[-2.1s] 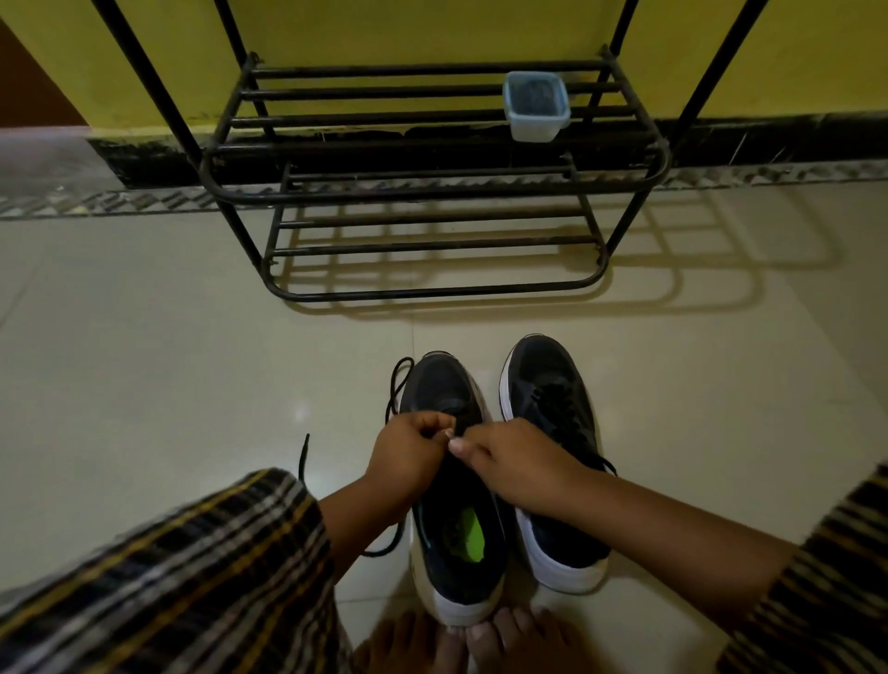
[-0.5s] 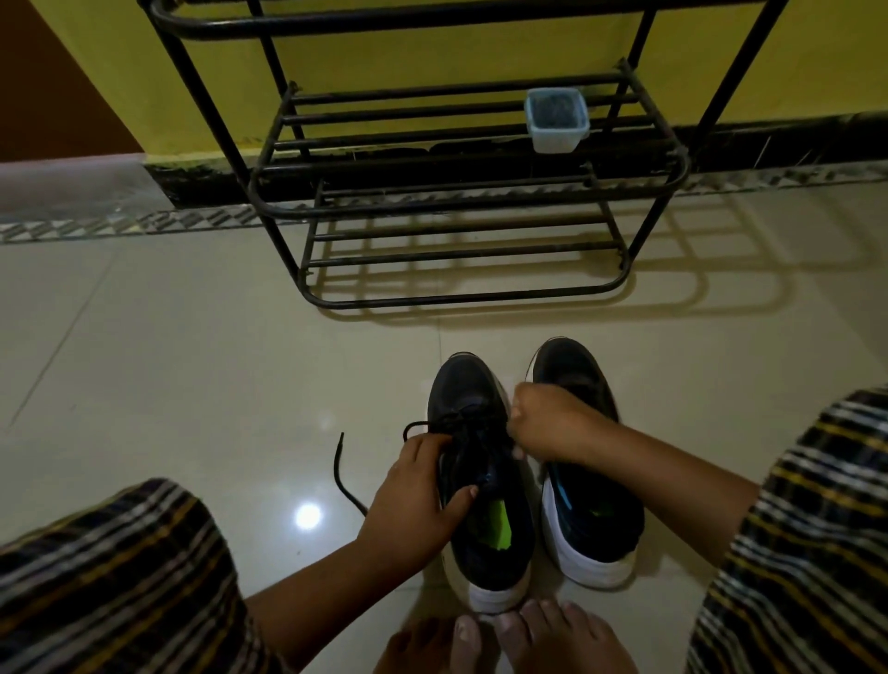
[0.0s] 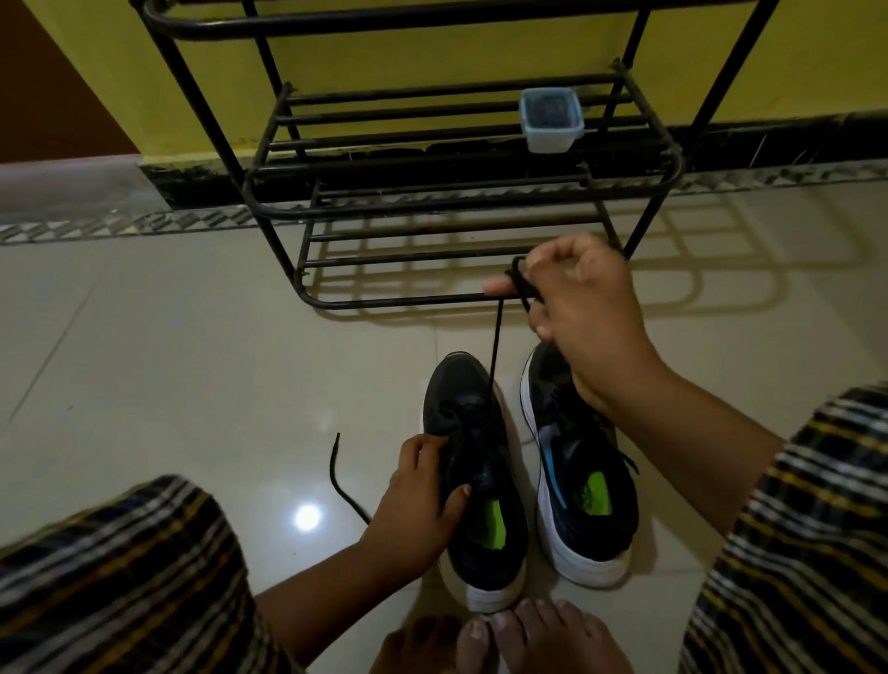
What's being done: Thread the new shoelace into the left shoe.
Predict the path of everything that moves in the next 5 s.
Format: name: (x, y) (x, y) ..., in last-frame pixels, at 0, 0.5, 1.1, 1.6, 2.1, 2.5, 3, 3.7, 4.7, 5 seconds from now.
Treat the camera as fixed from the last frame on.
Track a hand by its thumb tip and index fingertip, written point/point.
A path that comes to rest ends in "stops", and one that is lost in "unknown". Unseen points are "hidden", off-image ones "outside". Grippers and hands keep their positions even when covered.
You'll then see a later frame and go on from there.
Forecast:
black shoelace: (494, 372) (499, 347) (500, 397) (455, 425) (449, 428) (449, 429) (450, 430) (421, 434) (417, 467) (427, 480)
left hand: (469, 480)/(452, 430) (459, 481)/(448, 434) (454, 448)/(457, 422) (431, 470)/(456, 435) (433, 467)/(458, 439) (437, 462)/(456, 436) (443, 440)/(463, 435) (370, 357)/(386, 370) (343, 480)/(336, 474) (397, 506)/(393, 519)
right hand: (534, 251)/(537, 261) (560, 200)/(568, 214) (504, 320)/(500, 328) (474, 420)/(466, 426) (458, 425)/(462, 438) (460, 429)/(459, 442) (458, 427)/(459, 439) (458, 568)/(433, 518) (450, 551)/(427, 517) (448, 552)/(424, 517)

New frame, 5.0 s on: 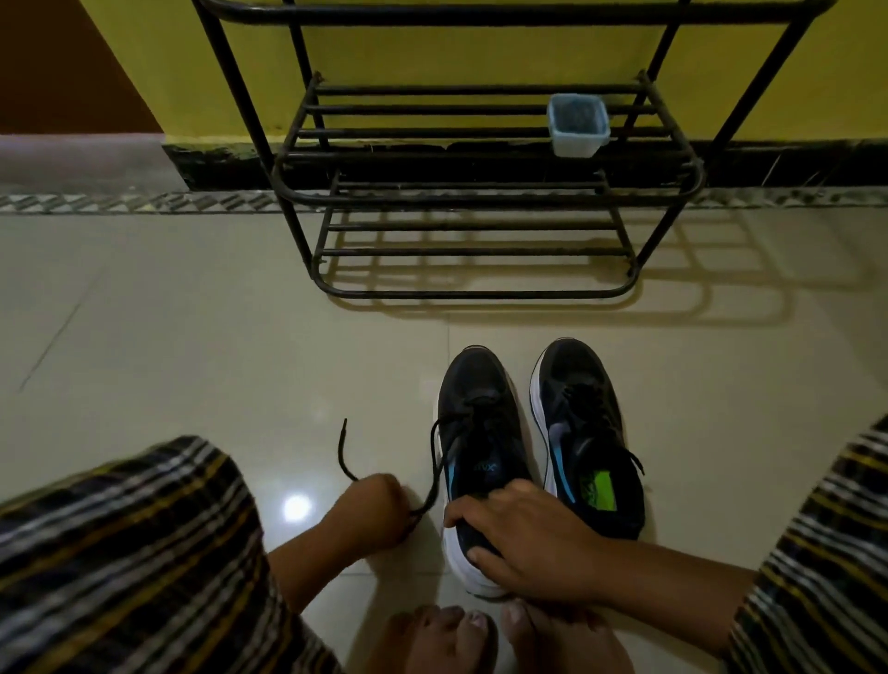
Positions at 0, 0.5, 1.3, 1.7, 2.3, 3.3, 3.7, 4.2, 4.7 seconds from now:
black shoelace: (436, 470) (433, 479) (429, 419) (470, 423) (494, 425) (483, 429) stops
left hand: (406, 493)/(401, 506) (354, 453)/(341, 448) (400, 344)/(411, 342) (475, 409)/(477, 410) (485, 428)/(483, 435) (471, 426)/(476, 429) (474, 421)/(484, 429) (475, 473)/(439, 446) (475, 482)/(452, 466)
right hand: (459, 538)/(437, 503) (461, 541)/(440, 510) (467, 476)/(466, 448) (501, 438)/(508, 443) (517, 441)/(499, 444) (495, 442)/(482, 432) (490, 420)/(486, 419) (517, 388)/(512, 400) (512, 372)/(514, 384)

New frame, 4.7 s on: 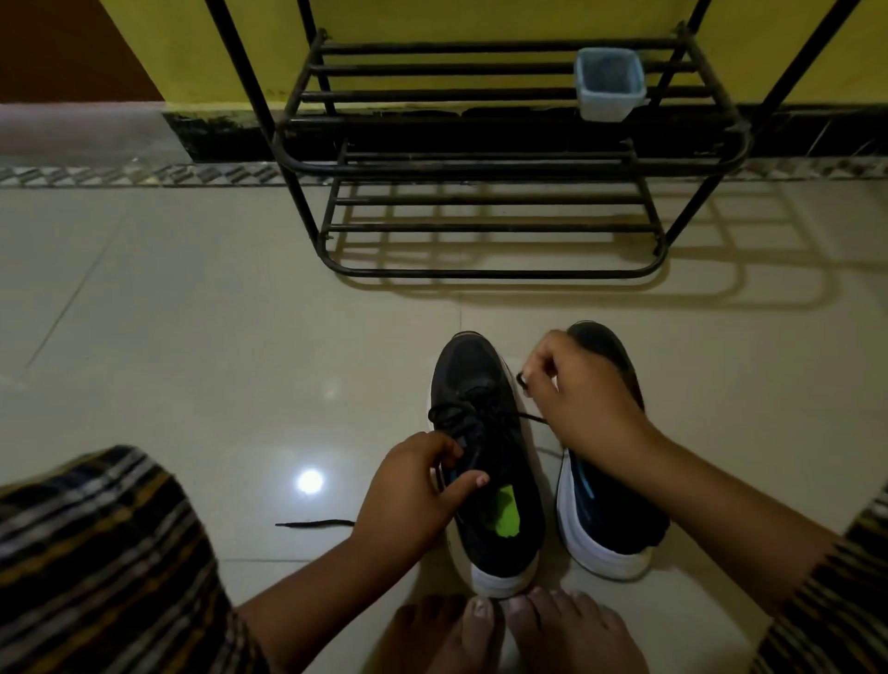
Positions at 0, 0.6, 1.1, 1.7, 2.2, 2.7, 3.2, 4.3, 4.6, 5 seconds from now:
black shoelace: (493, 414) (508, 377) (520, 391) (508, 412) (476, 412) (479, 409) (477, 418) (461, 428) stops
left hand: (487, 474)/(463, 456) (489, 476)/(459, 431) (482, 463)/(472, 428) (453, 458)/(475, 425) (444, 466)/(467, 433) (435, 472)/(459, 425) (442, 470)/(464, 430) (447, 469)/(461, 444) (446, 471)/(460, 445) (451, 467)/(461, 438)
right hand: (530, 358)/(532, 372) (551, 283)/(551, 298) (558, 327)/(556, 341) (510, 388)/(499, 389) (493, 417)/(490, 404) (502, 397)/(496, 401) (493, 423)/(499, 431) (467, 427)/(465, 431) (466, 430)/(472, 440) (465, 430)/(475, 444)

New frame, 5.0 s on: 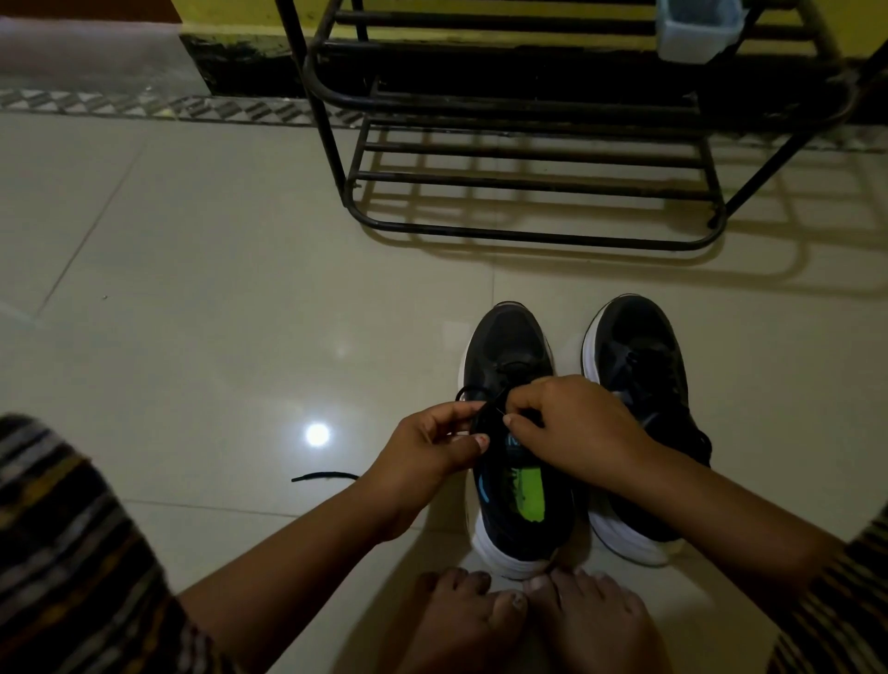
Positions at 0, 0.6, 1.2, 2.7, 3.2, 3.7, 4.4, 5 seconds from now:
black sneaker with white sole: (516, 439) (516, 438) (511, 445) (528, 448) (528, 447) (532, 458) stops
black shoelace: (495, 402) (498, 395) (501, 398) (467, 442) (461, 448) (470, 498) (488, 428) (540, 420)
left hand: (483, 439)/(495, 410) (494, 435)/(505, 401) (492, 400)/(499, 420) (446, 506)/(421, 518) (409, 474)/(397, 470) (490, 439)/(513, 446) (441, 417)/(449, 426) (522, 446)/(538, 412)
right hand: (501, 402)/(510, 417) (517, 446)/(523, 429) (500, 471)/(522, 462) (515, 533)/(514, 488) (515, 533)/(514, 492) (496, 491)/(497, 446) (587, 422)/(580, 436) (562, 423)/(555, 429)

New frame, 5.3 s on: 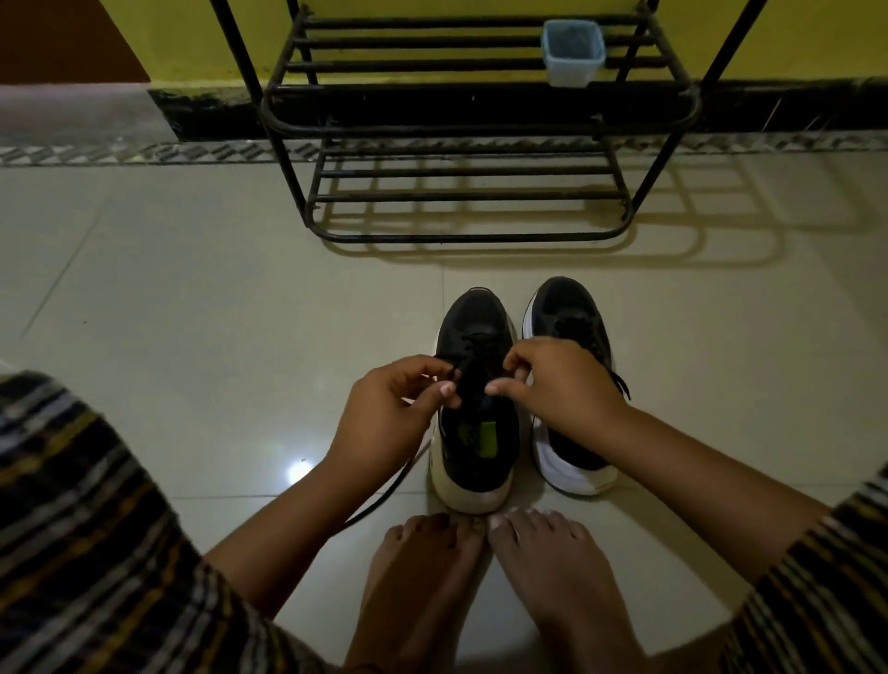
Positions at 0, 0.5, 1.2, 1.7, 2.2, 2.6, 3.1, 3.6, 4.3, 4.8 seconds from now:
black sneaker with white sole: (475, 400) (461, 391) (454, 391) (451, 391) (442, 395) (458, 399) (463, 405) stops
black shoelace: (468, 371) (458, 380) (442, 383) (443, 379) (445, 378) (441, 379) (450, 365) (468, 365) (474, 329) (482, 330)
left hand: (450, 382)/(462, 378) (448, 384)/(456, 383) (444, 398)/(448, 400) (444, 382)/(458, 397) (444, 378)/(454, 393) (434, 406)/(401, 389) (450, 428)/(427, 410) (451, 432)/(426, 376) (452, 425)/(450, 360) (454, 422)/(446, 364)
right hand: (484, 382)/(507, 374) (481, 405)/(499, 410) (472, 423)/(490, 423) (468, 423)/(483, 425) (458, 390)/(451, 374) (472, 379)/(474, 389) (498, 316)/(495, 328) (519, 354)/(525, 367) (510, 287)/(518, 304) (550, 379)/(545, 405)

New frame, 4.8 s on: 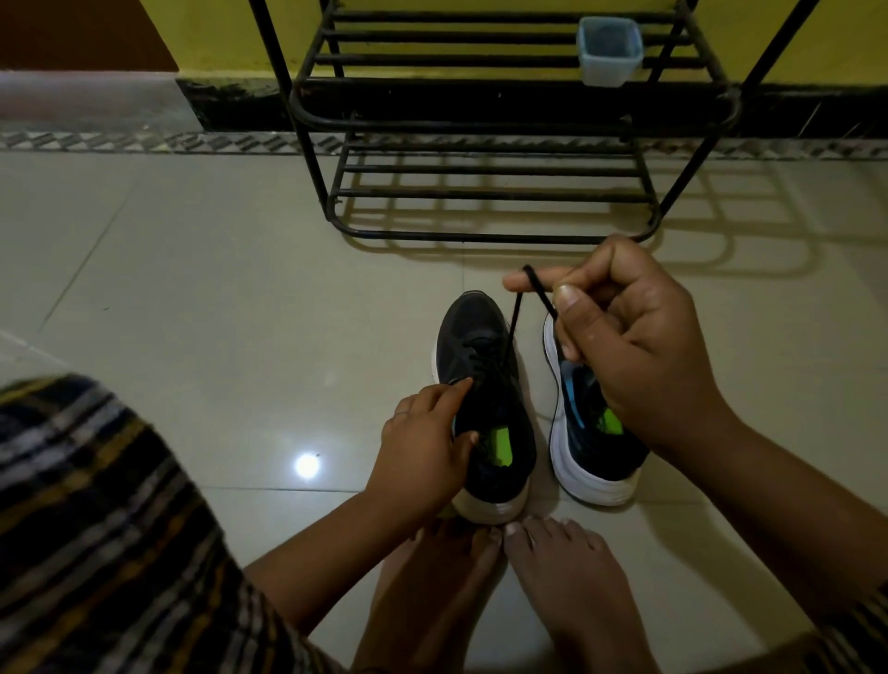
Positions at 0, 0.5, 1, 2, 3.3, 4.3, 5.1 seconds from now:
black sneaker with white sole: (484, 406) (484, 408) (482, 408) (501, 394) (504, 395) (510, 396) (496, 401)
black shoelace: (511, 333) (518, 379) (514, 380) (504, 383) (508, 389) (506, 383) (511, 390)
left hand: (473, 425)/(467, 366) (482, 391)/(468, 374) (456, 390)/(456, 380) (488, 400)/(501, 371) (507, 420)/(503, 393) (499, 420)/(493, 383) (483, 399)/(483, 385)
right hand: (579, 388)/(574, 413) (551, 310)/(548, 324) (534, 357)/(523, 355) (501, 387)/(501, 391) (505, 396)/(505, 402) (511, 392)/(530, 375) (512, 502)/(472, 466)

